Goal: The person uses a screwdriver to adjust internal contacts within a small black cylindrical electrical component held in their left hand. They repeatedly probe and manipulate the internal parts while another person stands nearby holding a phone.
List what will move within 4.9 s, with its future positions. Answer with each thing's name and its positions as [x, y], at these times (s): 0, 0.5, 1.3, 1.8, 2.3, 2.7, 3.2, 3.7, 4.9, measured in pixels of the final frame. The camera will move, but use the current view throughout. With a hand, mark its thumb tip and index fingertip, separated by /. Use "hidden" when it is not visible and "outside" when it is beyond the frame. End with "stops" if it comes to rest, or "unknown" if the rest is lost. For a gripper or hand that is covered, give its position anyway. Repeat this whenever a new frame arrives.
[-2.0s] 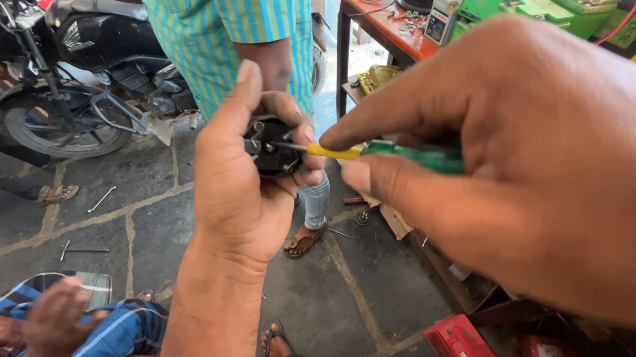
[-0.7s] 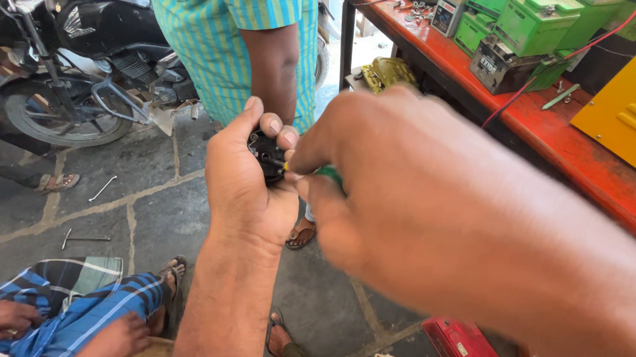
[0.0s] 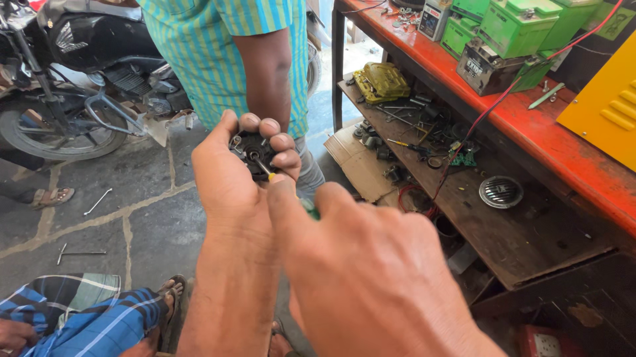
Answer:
black round electrical component: [254, 157] [250, 161] [240, 154] [237, 153] [238, 153] [242, 155] [246, 150] stops
green and yellow screwdriver: [273, 178] [285, 172] [271, 176] [268, 183] [274, 180] [275, 181] [282, 182] [281, 179] [290, 171]
left hand: [229, 111]/[247, 126] [223, 109]/[244, 129] [204, 102]/[235, 117] [196, 98]/[234, 118] [197, 97]/[236, 118] [205, 99]/[241, 123] [204, 92]/[247, 118] [204, 91]/[248, 116] [221, 111]/[253, 114]
right hand: [309, 251]/[295, 191] [332, 240]/[304, 185] [313, 252]/[294, 180] [312, 250]/[297, 188] [318, 244]/[300, 185] [321, 241]/[299, 184] [330, 244]/[308, 192] [330, 237]/[301, 179] [336, 235]/[314, 183]

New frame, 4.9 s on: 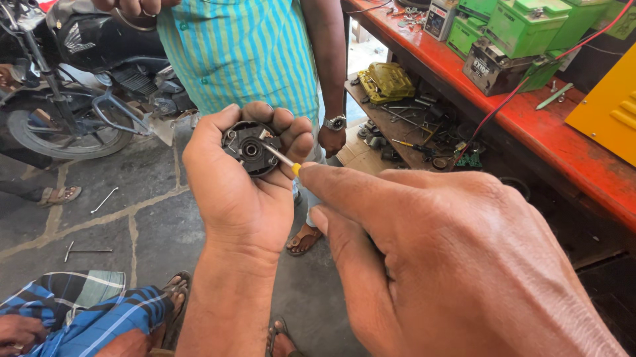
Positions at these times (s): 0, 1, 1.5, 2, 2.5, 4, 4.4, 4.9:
black round electrical component: [251, 149] [259, 149] [238, 142] [248, 143] [277, 156] [260, 149] [251, 153] [250, 153]
green and yellow screwdriver: [297, 170] [308, 181] [282, 177] [283, 177] [328, 186] [282, 179] [289, 216] [293, 220]
left hand: [228, 110]/[260, 113] [235, 110]/[268, 122] [209, 101]/[243, 107] [221, 103]/[252, 111] [260, 121]/[283, 129] [234, 105]/[255, 115] [235, 102]/[247, 112] [231, 108]/[246, 118]
right hand: [343, 234]/[321, 182] [322, 204]/[310, 175] [312, 228]/[298, 177] [318, 228]/[300, 185] [343, 212]/[331, 186] [337, 279]/[313, 175] [303, 259]/[304, 181] [303, 283]/[292, 188]

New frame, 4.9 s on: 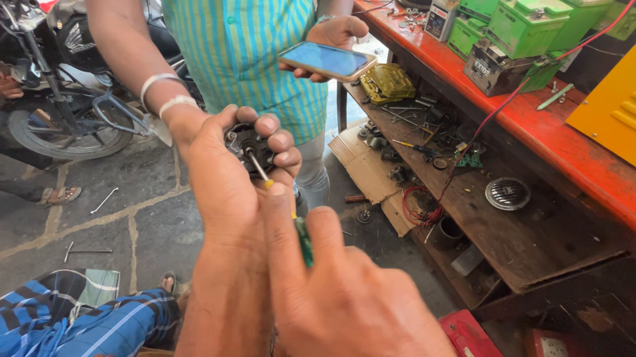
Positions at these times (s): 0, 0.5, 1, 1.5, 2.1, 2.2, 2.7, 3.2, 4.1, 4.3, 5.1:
black round electrical component: [250, 150] [278, 146] [286, 158] [293, 157] [293, 160] [318, 174] [360, 265] [381, 251] [384, 245] stops
green and yellow screwdriver: [293, 215] [307, 180] [373, 165] [374, 167] [308, 189] [346, 214] [410, 313] [437, 308] [439, 303] stops
left hand: [230, 104]/[246, 114] [219, 72]/[282, 105] [239, 79]/[297, 134] [247, 95]/[303, 130] [244, 117]/[295, 133] [271, 127]/[315, 142] [339, 215]/[354, 219] [255, 258]/[287, 269] [258, 196]/[264, 231] [251, 193]/[251, 226] [243, 201]/[238, 232]
right hand: [304, 278]/[293, 183] [349, 252]/[328, 182] [391, 195]/[346, 154] [375, 193]/[348, 153] [327, 238]/[321, 179] [338, 229]/[335, 163] [368, 275]/[357, 248] [396, 261]/[379, 239] stops

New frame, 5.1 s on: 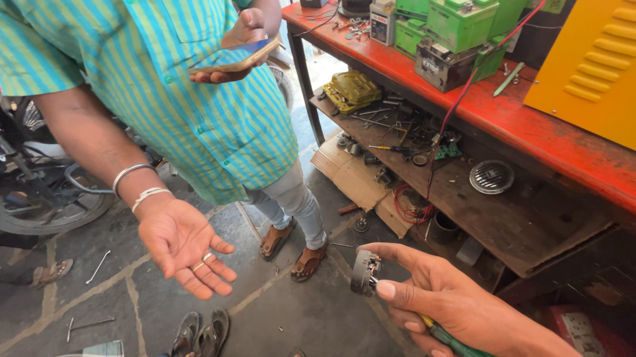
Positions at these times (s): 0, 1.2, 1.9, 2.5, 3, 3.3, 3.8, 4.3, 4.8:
black smartphone: hidden [208, 277] [178, 274] [182, 280] [183, 288] [178, 283] [172, 282] [166, 287] [154, 288]
left hand: [225, 253]/[223, 287] [219, 327]/[233, 233] [84, 251]/[194, 212] [204, 273]/[179, 212] [183, 275]/[192, 221] [132, 259]/[181, 222] [136, 260]/[173, 218] [152, 288]/[156, 205] [141, 295]/[161, 217]

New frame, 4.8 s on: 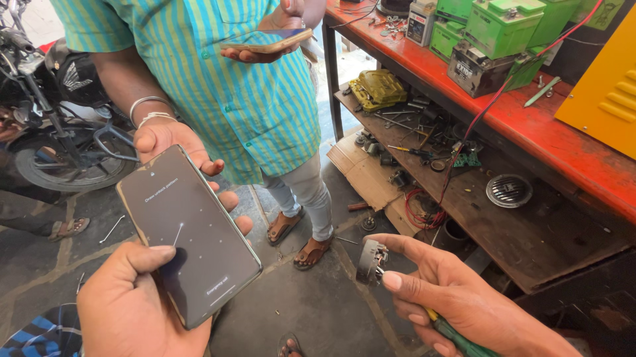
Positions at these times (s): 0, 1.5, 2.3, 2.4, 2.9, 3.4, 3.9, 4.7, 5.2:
black round electrical component: [373, 262] [358, 270] [259, 218] [258, 219] [267, 220] [269, 186] [230, 182] [217, 185] [193, 179]
green and yellow screwdriver: [434, 317] [422, 327] [301, 253] [312, 267] [303, 268] [322, 250] [306, 212] [302, 225] [264, 186]
black smartphone: [189, 236] [9, 86] stops
left hand: [171, 245]/[193, 177] [178, 187]/[208, 197] [231, 179]/[260, 190] [229, 175]/[256, 191] [241, 182]/[262, 196] [231, 154]/[279, 156] [201, 120]/[231, 145] [173, 121]/[208, 146] [101, 96]/[208, 134]
right hand: [383, 277]/[371, 252] [370, 291]/[354, 260] [297, 275]/[278, 241] [302, 296]/[290, 258] [307, 286]/[294, 246] [314, 286]/[313, 222] [314, 250]/[303, 194] [302, 253]/[300, 206] [310, 226]/[290, 176]

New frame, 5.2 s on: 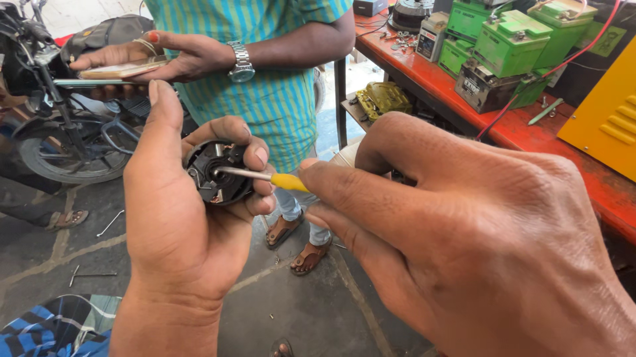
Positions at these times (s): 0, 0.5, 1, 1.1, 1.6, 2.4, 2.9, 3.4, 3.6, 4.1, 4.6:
black round electrical component: [220, 173] [231, 184] [225, 181] [227, 182] [232, 183] [243, 170] [248, 172] [246, 174] [269, 185] [272, 175] [307, 172]
green and yellow screwdriver: [293, 182] [291, 188] [302, 198] [301, 198] [312, 193] [337, 201] [307, 200] [329, 202] [346, 198] [327, 201] [351, 177]
left hand: [144, 89]/[237, 132] [165, 96]/[245, 154] [164, 100]/[243, 145] [173, 102]/[243, 141] [223, 140]/[261, 139] [205, 118]/[243, 137] [202, 110]/[249, 144] [183, 99]/[254, 144] [256, 122]/[284, 154] [306, 153]/[284, 160] [279, 124]/[308, 152]
right hand: [332, 223]/[318, 175] [330, 229]/[319, 188] [332, 240]/[323, 200] [330, 239]/[320, 197] [334, 233]/[336, 201] [343, 235]/[347, 187] [340, 244]/[331, 205] [335, 233]/[328, 196] [362, 224]/[355, 183] [339, 226]/[335, 204] [353, 188]/[354, 174]

